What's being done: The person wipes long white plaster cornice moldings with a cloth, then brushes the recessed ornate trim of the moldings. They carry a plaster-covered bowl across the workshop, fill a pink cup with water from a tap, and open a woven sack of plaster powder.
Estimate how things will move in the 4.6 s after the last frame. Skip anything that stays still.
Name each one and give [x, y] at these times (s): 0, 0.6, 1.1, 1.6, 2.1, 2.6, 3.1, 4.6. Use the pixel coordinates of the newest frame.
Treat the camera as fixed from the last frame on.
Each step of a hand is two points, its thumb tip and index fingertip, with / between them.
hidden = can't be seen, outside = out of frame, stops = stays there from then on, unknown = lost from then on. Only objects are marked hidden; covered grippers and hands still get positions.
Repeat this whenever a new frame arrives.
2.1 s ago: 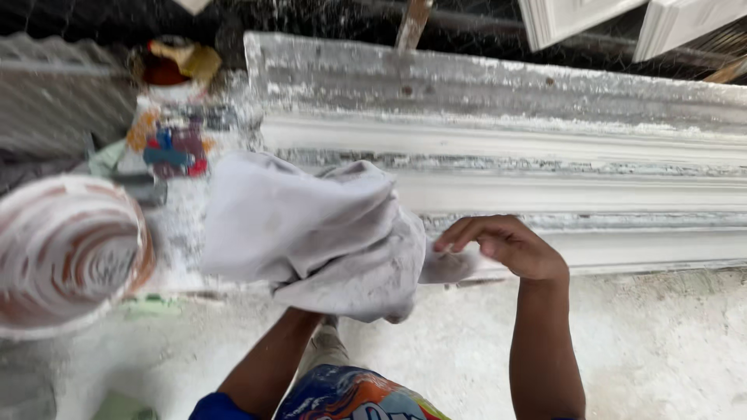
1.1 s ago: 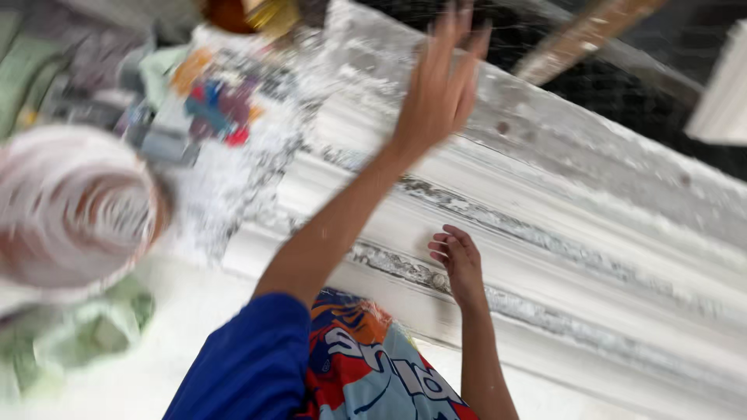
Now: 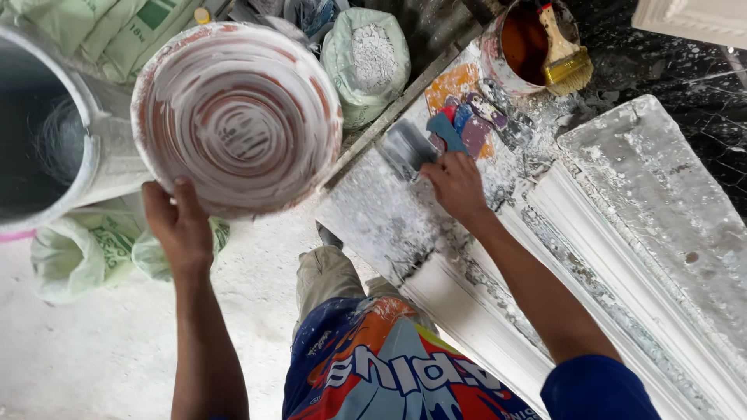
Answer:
plaster-covered orange bowl: [237, 119] [357, 59] [386, 48] [391, 56] stops
gray flat scraper: [411, 148] [332, 61] [384, 63] [423, 85] hidden hidden hidden hidden
left hand: [181, 181]/[182, 187] [296, 88]/[292, 102] [367, 59]/[358, 67] [391, 200]/[394, 190] [464, 228]/[455, 204] [477, 224]/[447, 198] [469, 226]/[441, 204] [433, 255]/[432, 249]
right hand: [430, 172]/[425, 170] [325, 91]/[328, 77] [460, 297]/[461, 286] [490, 397]/[489, 389] [550, 385]/[550, 372] [572, 365]/[567, 349] [559, 354]/[554, 343] [540, 340]/[537, 339]

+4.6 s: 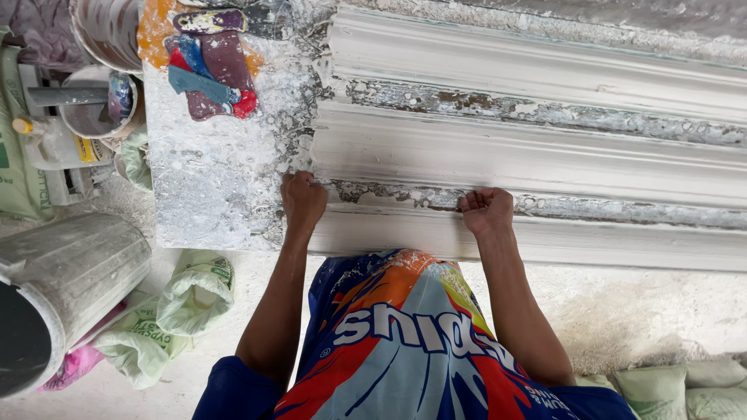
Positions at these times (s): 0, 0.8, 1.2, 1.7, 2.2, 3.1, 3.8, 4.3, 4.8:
wide white plaster cornice: [525, 157] [541, 157] [567, 157] [587, 178] [617, 186] [644, 141] [551, 88] [553, 92] [545, 90]
left hand: [314, 185]/[314, 179] [319, 196]/[316, 174] [444, 200]/[438, 195] [345, 200]/[369, 146] [346, 213]/[371, 135] [363, 137]/[375, 87] [372, 104]/[356, 71] [386, 102]/[365, 67] [380, 94]/[370, 70]
right hand: [485, 185]/[483, 186] [507, 195]/[509, 189] [505, 195]/[498, 181] [721, 245]/[712, 219] outside outside outside outside outside

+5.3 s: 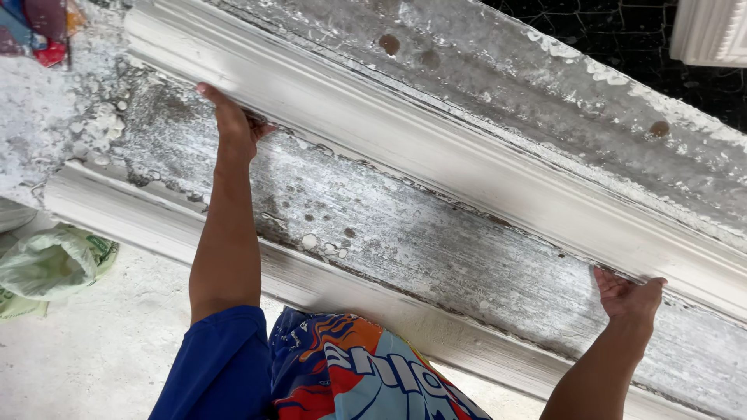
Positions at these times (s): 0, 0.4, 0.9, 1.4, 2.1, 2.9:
wide white plaster cornice: [432, 152] [450, 143] [455, 115] stops
narrow white plaster cornice: [385, 309] [385, 309] [385, 309] [385, 309] [340, 277] [371, 258]
left hand: [189, 67]/[247, 81] [207, 67]/[250, 97] [69, 166]/[64, 164] [86, 174]/[82, 168] [85, 157]/[83, 162] [121, 217]/[140, 226]
right hand: [680, 268]/[625, 240] [681, 272]/[620, 268] [490, 317]/[504, 311] [322, 311]/[337, 302] [325, 298]/[331, 284] [324, 292]/[325, 270]

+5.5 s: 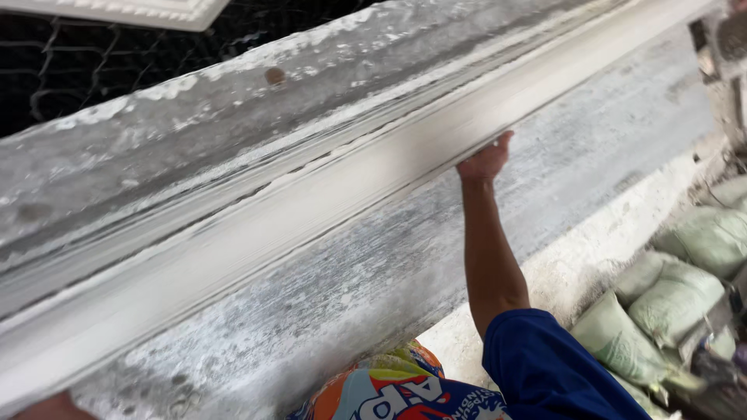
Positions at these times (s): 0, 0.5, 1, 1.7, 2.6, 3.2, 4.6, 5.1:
narrow white plaster cornice: [350, 204] [223, 220] [221, 212] [224, 204] [213, 145] stops
long gray mold with ornate brown recess: [257, 111] [257, 111] [257, 111] [257, 111] [208, 102] [240, 151] [346, 290] [319, 305]
left hand: outside outside outside outside/[1, 324] outside outside outside outside
right hand: [517, 126]/[488, 102] [494, 108]/[458, 86] [485, 105]/[454, 86] [479, 89]/[447, 122] outside [462, 23]/[472, 33] [490, 250]/[484, 240] [499, 243]/[503, 251]

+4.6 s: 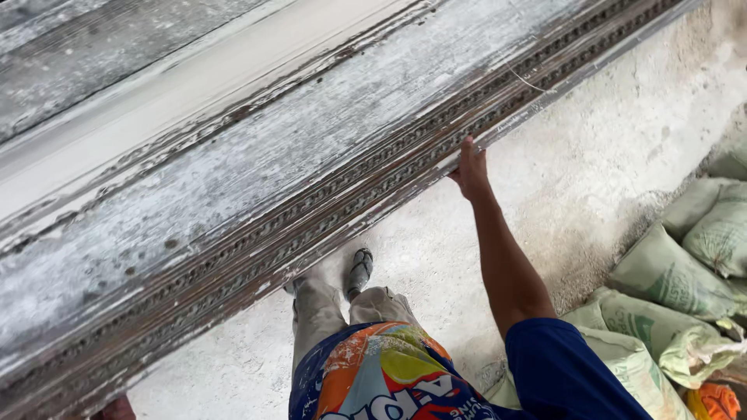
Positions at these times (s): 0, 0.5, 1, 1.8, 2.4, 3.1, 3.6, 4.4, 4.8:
long gray mold with ornate brown recess: [338, 204] [310, 220] [345, 197] [246, 243] [171, 300] stops
left hand: [63, 372]/[69, 364] [68, 395]/[91, 376] [113, 379]/[131, 357] [156, 316]/[168, 310] outside/[97, 408] outside outside outside outside
right hand: [468, 130]/[466, 130] [482, 132]/[491, 144] [524, 87]/[540, 72] [409, 154]/[404, 162] [110, 396]/[105, 396] outside outside outside outside

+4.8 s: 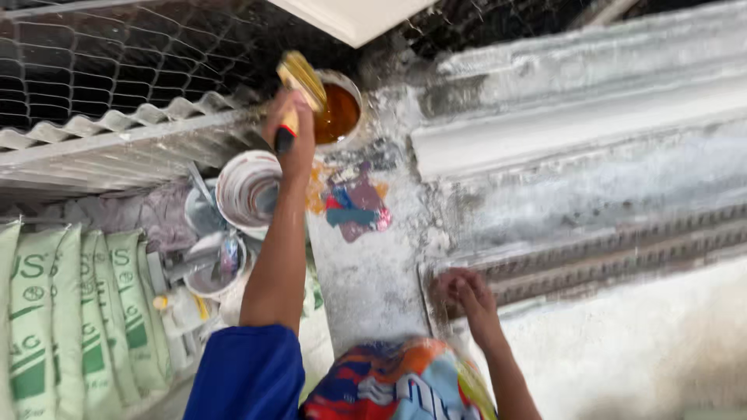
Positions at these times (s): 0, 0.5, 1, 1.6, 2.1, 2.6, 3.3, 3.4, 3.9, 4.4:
yellow paintbrush with wooden handle: [296, 96] [583, 259] outside outside outside outside outside outside outside outside
left hand: [302, 100]/[299, 91] [489, 272]/[494, 244] outside outside outside outside outside outside outside outside
right hand: [461, 283]/[453, 272] [581, 323]/[573, 311] [696, 346]/[682, 335] outside outside outside outside outside outside outside

